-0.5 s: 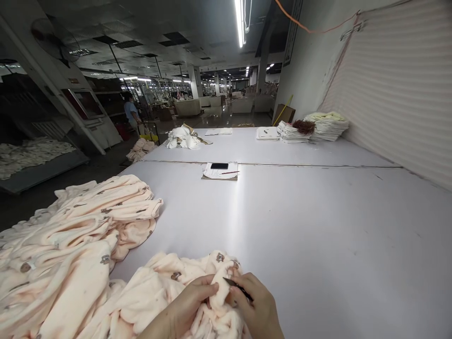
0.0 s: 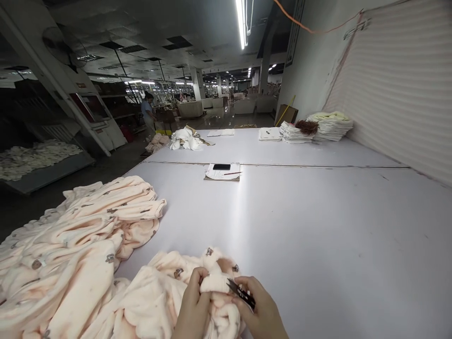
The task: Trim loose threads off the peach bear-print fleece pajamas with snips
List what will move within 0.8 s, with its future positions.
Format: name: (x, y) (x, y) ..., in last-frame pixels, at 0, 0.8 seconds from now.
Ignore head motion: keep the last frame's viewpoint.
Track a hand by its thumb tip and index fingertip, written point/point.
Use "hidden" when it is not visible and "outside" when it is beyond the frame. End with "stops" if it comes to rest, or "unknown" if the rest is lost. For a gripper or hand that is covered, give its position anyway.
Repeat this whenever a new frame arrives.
left hand: (211, 288)/(210, 284) (218, 278)/(222, 277)
right hand: (238, 295)/(233, 285) (220, 295)/(221, 292)

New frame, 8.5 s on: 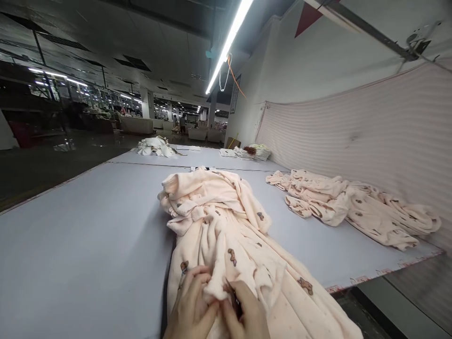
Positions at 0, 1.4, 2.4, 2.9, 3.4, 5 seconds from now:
black thread snips: (236, 303) (242, 285) (246, 291) (271, 302) (251, 301) (252, 296)
left hand: (212, 300)/(213, 287) (212, 271)/(227, 280) (222, 271)/(226, 284) (211, 247)/(209, 256) (216, 280)/(214, 282) (216, 292)/(223, 279)
right hand: (226, 298)/(224, 295) (240, 290)/(236, 285) (245, 293)/(240, 286) (262, 295)/(261, 289) (240, 302)/(238, 287) (245, 299)/(239, 295)

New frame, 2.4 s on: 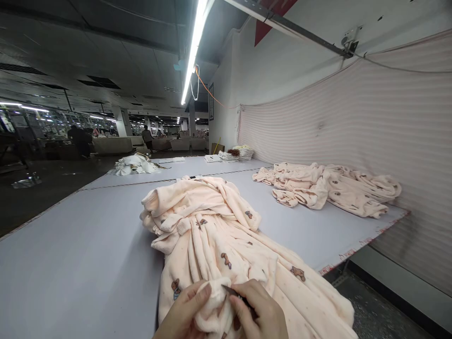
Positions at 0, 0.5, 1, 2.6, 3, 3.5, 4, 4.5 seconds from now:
black thread snips: (237, 296) (264, 300) (242, 305) (245, 300) (229, 307) (233, 290) (235, 299) (244, 289)
peach bear-print fleece pajamas: (214, 278) (216, 286) (211, 285) (214, 287) (212, 287) (211, 291) (209, 290) (213, 293)
left hand: (207, 282)/(215, 294) (194, 259)/(193, 269) (203, 293)/(202, 296) (205, 306)/(212, 289) (209, 298)/(211, 294) (209, 290)/(210, 297) (205, 294)/(214, 292) (212, 294)/(218, 294)
right hand: (236, 298)/(231, 293) (254, 296)/(253, 290) (231, 310)/(228, 294) (238, 305)/(232, 302) (227, 311)/(222, 297) (237, 293)/(235, 296) (228, 300)/(225, 290) (236, 289)/(233, 290)

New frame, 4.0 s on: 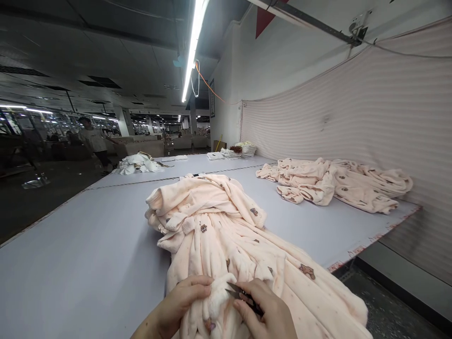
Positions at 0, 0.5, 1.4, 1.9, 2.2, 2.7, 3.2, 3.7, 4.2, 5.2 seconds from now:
black thread snips: (244, 297) (252, 287) (258, 285) (264, 287) (245, 287) (240, 297) (236, 306) (242, 286) (247, 283) (271, 281)
peach bear-print fleece pajamas: (218, 287) (222, 291) (224, 288) (229, 286) (223, 288) (217, 282) (216, 280) (219, 278) (222, 282) (245, 273)
left hand: (214, 292)/(222, 290) (221, 292)/(227, 292) (217, 272)/(213, 281) (224, 269)/(225, 270) (212, 269)/(214, 272) (221, 284)/(225, 287) (210, 282)/(213, 263) (217, 271)/(227, 274) (225, 270)/(236, 275) (256, 278)/(256, 275)
right hand: (237, 298)/(233, 287) (245, 286)/(241, 288) (252, 282)/(247, 280) (259, 293)/(258, 285) (239, 287)/(238, 287) (232, 294)/(232, 295) (232, 309)/(230, 298) (237, 290)/(234, 276) (242, 286)/(238, 275) (267, 285)/(264, 277)

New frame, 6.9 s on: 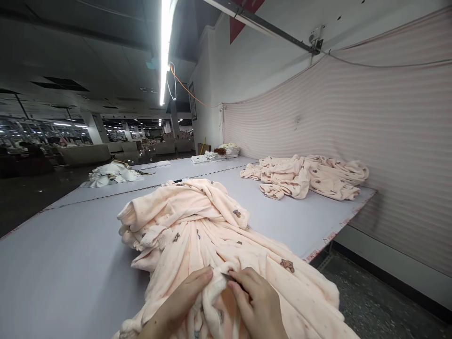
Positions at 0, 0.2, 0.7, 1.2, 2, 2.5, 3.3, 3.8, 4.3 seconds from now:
black thread snips: (235, 282) (239, 279) (256, 284) (274, 261) (251, 271) (254, 275) (253, 266) (274, 254) (272, 257)
peach bear-print fleece pajamas: (213, 287) (213, 288) (214, 285) (240, 278) (229, 269) (229, 270) (230, 270) (243, 271) (241, 270)
left hand: (216, 271)/(225, 275) (218, 274)/(221, 287) (197, 249)/(207, 244) (236, 263)/(234, 266) (228, 274)/(231, 273) (233, 275)/(235, 266) (233, 262)/(236, 272) (248, 255)/(247, 257) (239, 293)/(237, 283)
right hand: (234, 284)/(227, 276) (237, 279)/(232, 269) (251, 281)/(248, 279) (265, 261)/(269, 262) (249, 271)/(242, 267) (255, 275)/(247, 266) (250, 264)/(242, 263) (267, 252)/(267, 256) (270, 257)/(272, 262)

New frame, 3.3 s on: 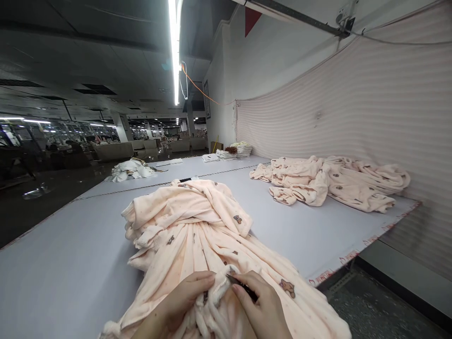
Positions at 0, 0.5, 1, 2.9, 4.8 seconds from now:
black thread snips: (242, 286) (271, 273) (270, 274) (216, 335) outside
peach bear-print fleece pajamas: (215, 287) (231, 289) (234, 285) hidden hidden
left hand: (219, 279)/(221, 290) (238, 272)/(237, 274) (229, 311)/(227, 298) outside outside
right hand: (238, 284)/(231, 280) (262, 270)/(263, 274) (268, 274)/(269, 281) outside outside

